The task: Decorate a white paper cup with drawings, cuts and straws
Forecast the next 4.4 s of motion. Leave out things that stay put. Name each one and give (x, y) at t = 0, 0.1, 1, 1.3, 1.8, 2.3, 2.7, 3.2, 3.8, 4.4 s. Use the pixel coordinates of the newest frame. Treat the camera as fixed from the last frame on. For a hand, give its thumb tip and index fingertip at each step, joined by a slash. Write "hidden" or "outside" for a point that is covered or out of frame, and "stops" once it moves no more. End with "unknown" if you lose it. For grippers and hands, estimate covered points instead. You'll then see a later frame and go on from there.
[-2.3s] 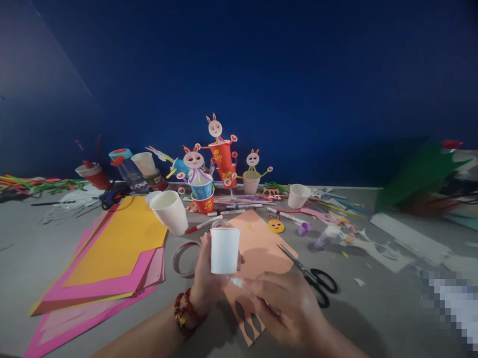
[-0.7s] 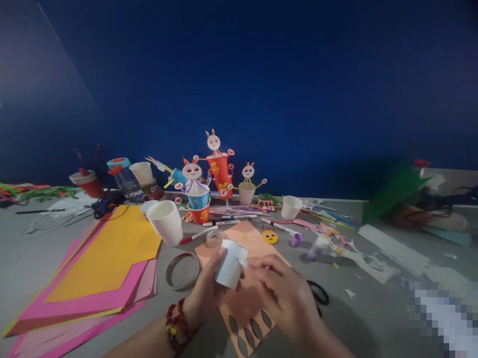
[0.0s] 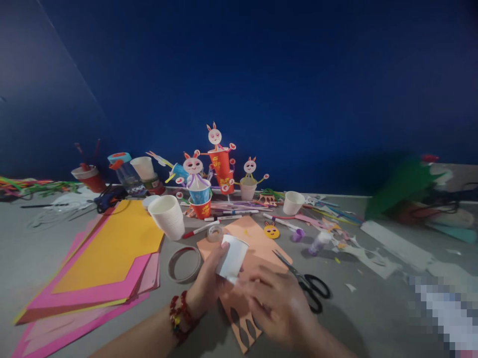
white marker with light blue end: (254, 298) (257, 298) (266, 284) (265, 283) (261, 288) (261, 288) (263, 287) (262, 287) (271, 272) (269, 271)
right hand: (256, 291)/(238, 285) (256, 294)/(238, 290) (260, 282)/(245, 276) (258, 283)/(243, 277) (257, 285)/(243, 280) (258, 284)/(241, 276) (258, 287)/(242, 279) (257, 286)/(241, 281) (265, 269)/(251, 263) (267, 270)/(253, 263)

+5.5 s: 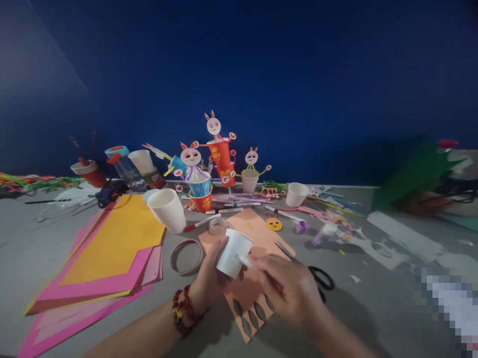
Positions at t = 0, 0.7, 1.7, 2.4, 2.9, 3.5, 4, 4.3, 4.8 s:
small white paper cup: (235, 253) (235, 251) (233, 250) (239, 254) (239, 254) (241, 255) (242, 255) (241, 258) (242, 259)
white marker with light blue end: (265, 275) (260, 290) (272, 278) (273, 295) (273, 292) (271, 297) (270, 297) (280, 278) (280, 281)
right hand: (263, 274)/(247, 266) (256, 288)/(240, 284) (269, 270)/(253, 268) (252, 289)/(247, 287) (253, 285)/(250, 288) (250, 291)/(246, 291) (249, 293)/(241, 291) (260, 276)/(254, 273) (262, 272)/(256, 266)

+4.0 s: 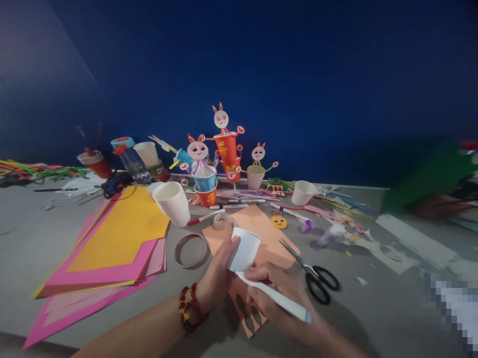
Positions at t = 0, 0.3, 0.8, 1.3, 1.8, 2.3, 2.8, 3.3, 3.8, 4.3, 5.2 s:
white marker with light blue end: (273, 293) (285, 275) (285, 278) (283, 287) (291, 274) (274, 302) (291, 276) (279, 295) (279, 290) (292, 273) (286, 296)
left hand: (238, 235)/(247, 237) (239, 236)/(250, 237) (239, 237)/(251, 240) (239, 235)/(252, 241) (237, 234)/(255, 244) (237, 234)/(255, 248) (237, 234)/(253, 244) (236, 234)/(254, 245) (236, 234)/(254, 243) stops
right hand: (252, 288)/(244, 286) (264, 272)/(258, 269) (266, 268)/(260, 262) (263, 274)/(257, 273) (269, 266)/(261, 262) (258, 282)/(254, 286) (266, 271)/(260, 270) (261, 278)/(254, 277) (262, 273)/(256, 273) (268, 265)/(261, 262) (263, 288)/(251, 284)

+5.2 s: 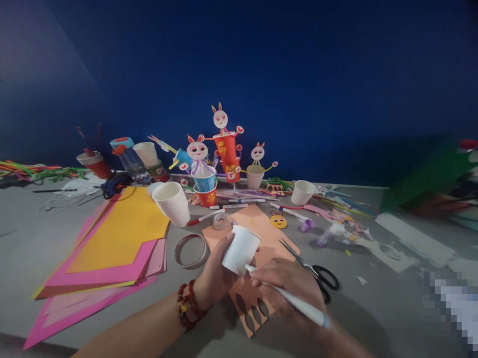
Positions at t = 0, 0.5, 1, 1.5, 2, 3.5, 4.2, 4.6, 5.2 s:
small white paper cup: (241, 250) (244, 250) (244, 252) (244, 252) (244, 252) (245, 259) (248, 260) (252, 263) (251, 265)
white marker with light blue end: (287, 295) (282, 296) (282, 292) (287, 285) (281, 297) (287, 298) (302, 275) (302, 280) (299, 282)
left hand: (235, 232)/(252, 240) (238, 233)/(253, 245) (238, 234)/(252, 244) (238, 233)/(255, 242) (237, 233)/(256, 246) (240, 236)/(260, 242) (245, 239)/(260, 243) (247, 245)/(256, 241) (254, 253)/(256, 242)
right hand: (263, 287)/(251, 283) (256, 288)/(250, 283) (257, 285)/(251, 279) (262, 279)/(255, 273) (261, 285)/(253, 280) (269, 277)/(261, 274) (276, 263)/(270, 258) (277, 261)/(270, 255) (275, 264)/(270, 260)

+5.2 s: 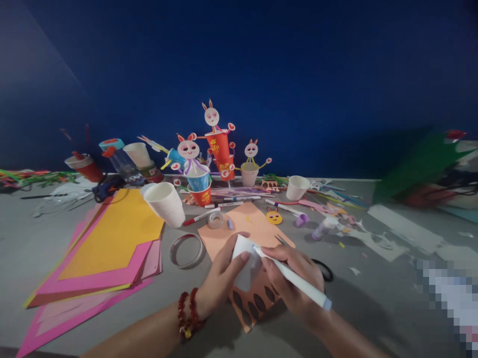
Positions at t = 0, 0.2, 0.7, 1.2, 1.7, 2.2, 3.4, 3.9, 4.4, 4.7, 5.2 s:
small white paper cup: (246, 263) (244, 259) (246, 256) (241, 255) (242, 256) (239, 252) (244, 255) stops
white marker with light blue end: (292, 277) (296, 278) (289, 281) (293, 275) (292, 276) (299, 282) (285, 284) (296, 272) (289, 280) (286, 286) (287, 288)
left hand: (248, 251)/(250, 239) (245, 248)/(246, 235) (253, 259)/(248, 233) (239, 243)/(239, 229) (237, 241)/(245, 234) (230, 232)/(250, 229) (239, 242)/(254, 239) (239, 241)/(256, 244) (240, 240)/(252, 241) (243, 242)/(252, 242) (244, 243)/(253, 243)
right hand: (269, 260)/(263, 257) (273, 258)/(266, 256) (266, 262)/(261, 260) (272, 258)/(265, 254) (270, 260)/(264, 255) (275, 262)/(269, 257) (266, 268)/(259, 264) (268, 263)/(262, 261) (269, 269)/(261, 268) (262, 277)/(255, 279) (261, 278)/(254, 283)

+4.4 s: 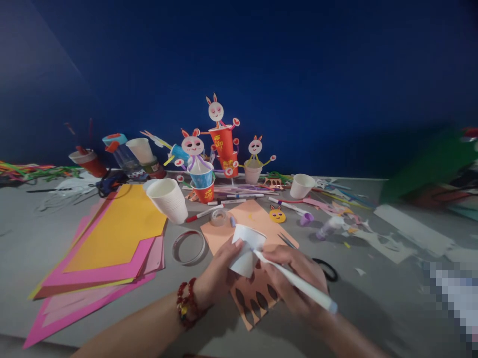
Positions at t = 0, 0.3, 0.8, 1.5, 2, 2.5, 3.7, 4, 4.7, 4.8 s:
white marker with light blue end: (295, 280) (291, 286) (292, 289) (291, 288) (297, 281) (300, 278) (291, 286) (290, 286) (287, 300) (301, 275)
right hand: (273, 268)/(266, 267) (266, 276)/(259, 278) (265, 278)/(258, 282) (272, 269)/(265, 267) (272, 266)/(267, 265) (269, 269)/(263, 269) (268, 273)/(260, 273) (266, 273)/(259, 275) (265, 282)/(257, 282) (272, 266)/(265, 262)

